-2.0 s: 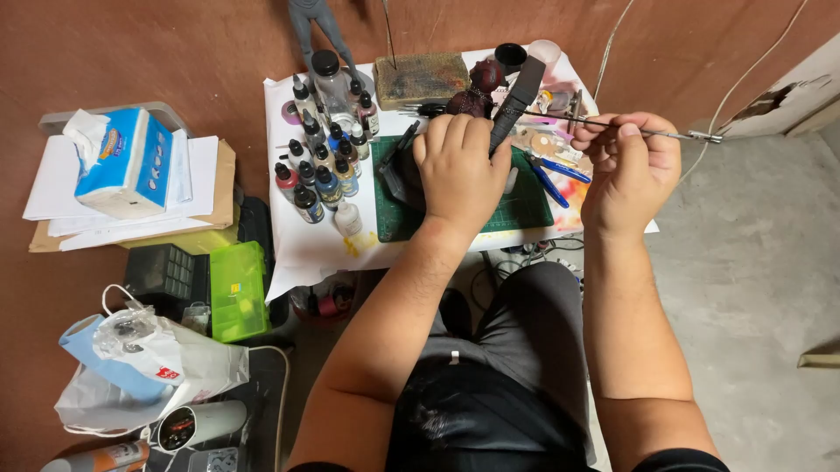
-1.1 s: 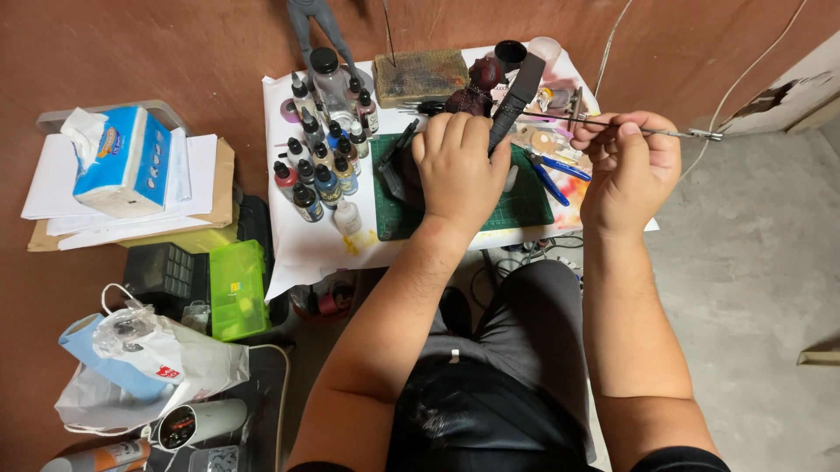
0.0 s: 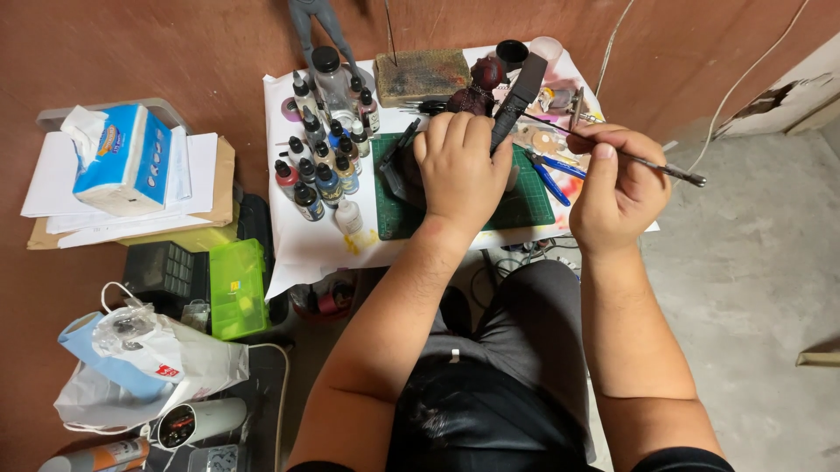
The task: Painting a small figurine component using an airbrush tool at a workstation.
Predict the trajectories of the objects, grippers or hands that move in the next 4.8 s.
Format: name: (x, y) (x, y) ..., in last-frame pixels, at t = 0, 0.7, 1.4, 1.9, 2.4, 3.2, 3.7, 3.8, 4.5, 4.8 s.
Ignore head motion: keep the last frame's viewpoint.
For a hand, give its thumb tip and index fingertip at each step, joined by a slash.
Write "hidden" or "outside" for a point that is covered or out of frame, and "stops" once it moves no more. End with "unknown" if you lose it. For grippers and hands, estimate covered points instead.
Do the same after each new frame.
black chain-wrapped figurine display piece: (488, 128) (488, 129) (483, 129) (493, 123) (494, 142) (493, 154) stops
thin metal rod with alligator clip: (612, 149) (617, 141) (630, 136) (622, 113) (607, 105) (581, 100) (572, 95) stops
left hand: (502, 139)/(488, 131) (504, 139)/(488, 131) (498, 136)/(481, 129) (486, 123)/(466, 120) (475, 124)/(462, 119) (473, 134)/(463, 126) stops
right hand: (606, 138)/(598, 140) (615, 135)/(608, 135) (637, 132)/(637, 128) (632, 113)/(626, 107) (612, 103)/(604, 98) (580, 96)/(576, 94) (574, 90)/(571, 87) stops

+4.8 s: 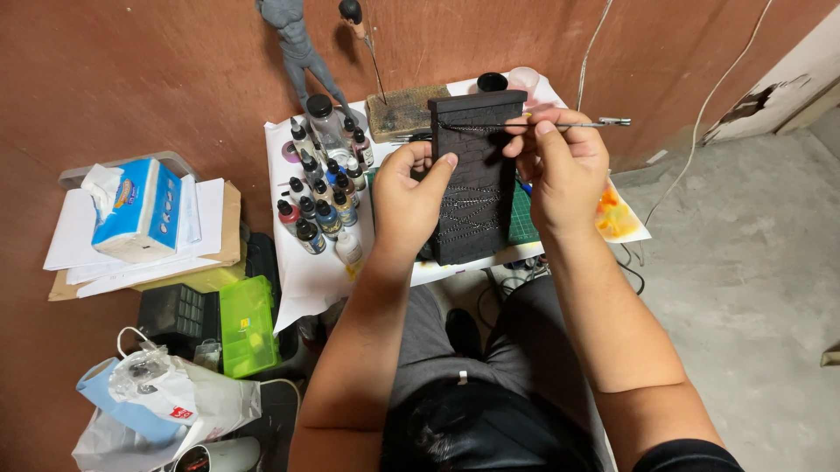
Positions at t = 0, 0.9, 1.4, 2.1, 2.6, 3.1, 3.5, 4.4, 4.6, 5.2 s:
black chain-wrapped figurine display piece: (472, 178) (472, 177) (473, 177) (472, 177) (463, 171) (453, 173) stops
thin metal rod with alligator clip: (541, 125) (522, 158) (511, 164) (531, 144) (588, 169) (601, 204) (601, 211) (608, 293) (605, 297) (519, 279)
small translucent white glue bottle: (348, 246) (348, 246) (348, 246) (348, 246) (348, 246) (348, 246) (348, 246) (348, 246) (348, 246) (397, 284)
left hand: (454, 161)/(444, 155) (455, 160)/(445, 154) (458, 159)/(448, 154) (453, 159)/(445, 153) (440, 165)/(431, 154) (423, 172)/(415, 158) (422, 178)/(410, 165) (405, 318)/(401, 313) (355, 275)/(327, 261) (402, 281)/(395, 271)
right hand: (542, 122)/(539, 118) (513, 150)/(509, 150) (500, 161)/(496, 160) (532, 141)/(525, 140) (594, 170)/(590, 166) (603, 204)/(599, 201) (602, 210)/(598, 208) (610, 290)/(607, 290) (605, 295)/(602, 296) (520, 280)/(517, 278)

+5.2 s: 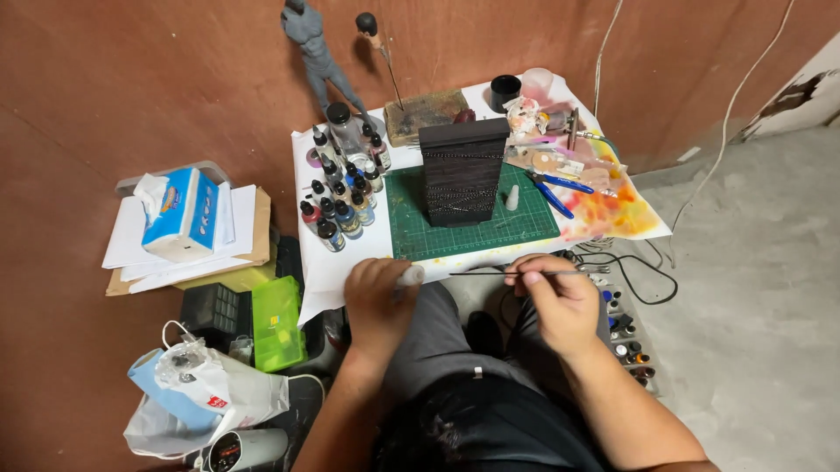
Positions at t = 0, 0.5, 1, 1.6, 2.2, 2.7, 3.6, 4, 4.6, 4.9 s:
black chain-wrapped figurine display piece: (462, 173) (462, 173) (462, 173) (462, 173) (462, 173) (462, 173) (474, 177) (479, 175) (471, 177) (463, 180)
thin metal rod with alligator clip: (525, 273) (495, 291) (498, 265) (506, 241) (596, 204) (599, 206) (608, 202) (606, 196) (573, 181) (565, 165)
small translucent white glue bottle: (408, 278) (445, 293) (426, 285) (406, 270) (364, 244) (364, 244) hidden hidden (374, 241) (374, 241)
left hand: (415, 276)/(407, 266) (445, 290)/(444, 278) (439, 289)/(427, 269) (427, 274)/(407, 257) (380, 250)/(358, 239) (377, 256)/(355, 241) (495, 145)/(489, 130) (488, 138)/(484, 128) (459, 164)/(485, 141) (458, 165)/(483, 140)
right hand: (526, 273)/(523, 271) (476, 288)/(471, 290) (505, 261)/(497, 261) (516, 237)/(508, 238) (610, 204)/(601, 205) (614, 205)/(605, 206) (619, 198)/(611, 199) (615, 194)/(604, 196) (573, 177)/(571, 180) (556, 164)/(555, 168)

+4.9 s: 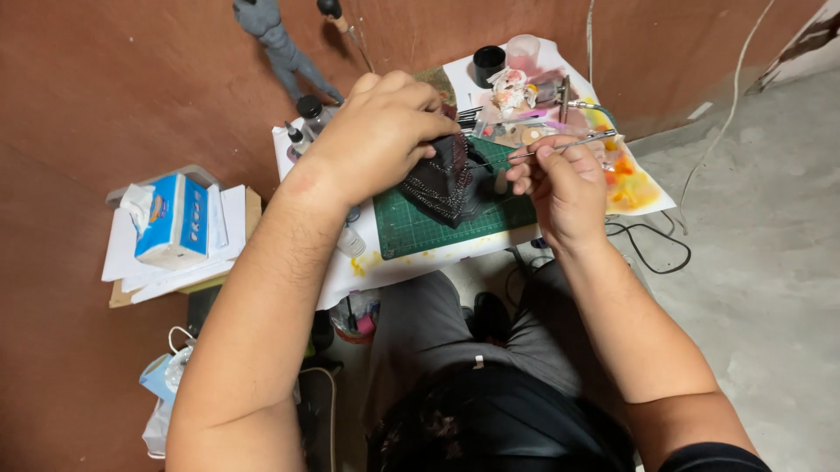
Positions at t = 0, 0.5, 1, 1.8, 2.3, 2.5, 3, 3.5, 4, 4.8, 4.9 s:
thin metal rod with alligator clip: (549, 148) (533, 147) (534, 150) (540, 161) (501, 200) (505, 200) (508, 195) (509, 193) (515, 193) stops
right hand: (539, 148)/(538, 152) (532, 144)/(530, 148) (531, 148)/(529, 151) (532, 159)/(531, 163) (499, 200)/(494, 198) (501, 199)/(498, 198) (506, 196)/(503, 192) (507, 194)/(502, 190) (511, 192)/(509, 191) stops

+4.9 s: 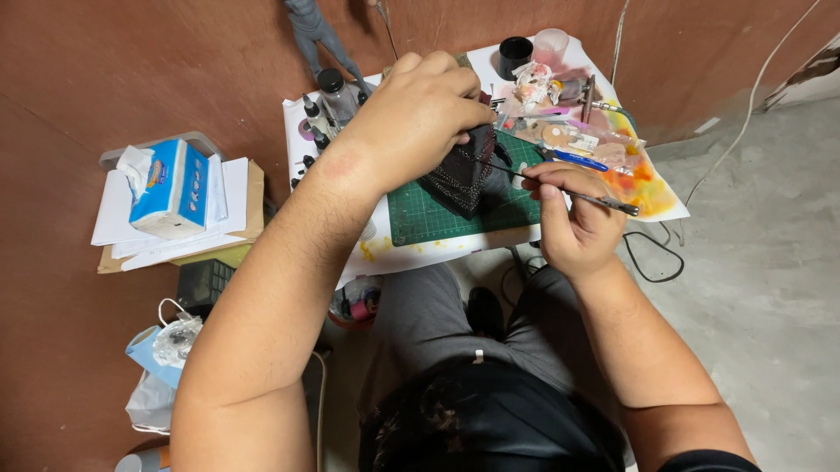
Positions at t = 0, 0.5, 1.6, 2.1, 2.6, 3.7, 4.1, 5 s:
black chain-wrapped figurine display piece: (463, 164) (464, 163) (463, 164) (463, 164) (466, 164) (457, 145) (457, 145) (475, 161)
thin metal rod with alligator clip: (551, 185) (552, 186) (575, 155) (577, 156) (613, 158) (585, 250) (588, 225) (614, 172)
left hand: (464, 135)/(493, 117) (465, 135)/(493, 118) (464, 135)/(493, 119) (464, 136)/(493, 119) (459, 132)/(491, 116) (579, 217)/(567, 224) (555, 222)/(556, 224) (456, 122)/(479, 110)
right hand: (549, 182)/(545, 184) (548, 182)/(543, 185) (570, 152)/(567, 155) (568, 155)/(560, 158) (606, 156)/(598, 156) (609, 244)/(615, 208) (619, 247)/(633, 228) (658, 171)/(635, 168)

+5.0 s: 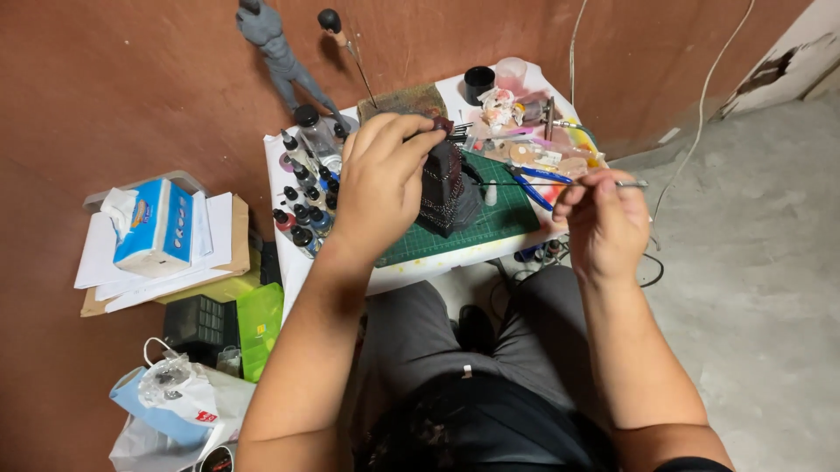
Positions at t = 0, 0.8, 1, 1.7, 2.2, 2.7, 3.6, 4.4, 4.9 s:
thin metal rod with alligator clip: (571, 184) (519, 136) (516, 135) (519, 127) (519, 124) (521, 123) (514, 122) (498, 117) (499, 117)
left hand: (418, 147)/(438, 135) (406, 170)/(445, 142) stops
right hand: (610, 180)/(590, 179) (544, 110)/(538, 125) (539, 107)/(534, 124) (542, 99)/(535, 115) (541, 94)/(537, 110) (544, 96)/(539, 109) (532, 95)/(533, 109) (502, 94)/(508, 111) (501, 94)/(510, 110)

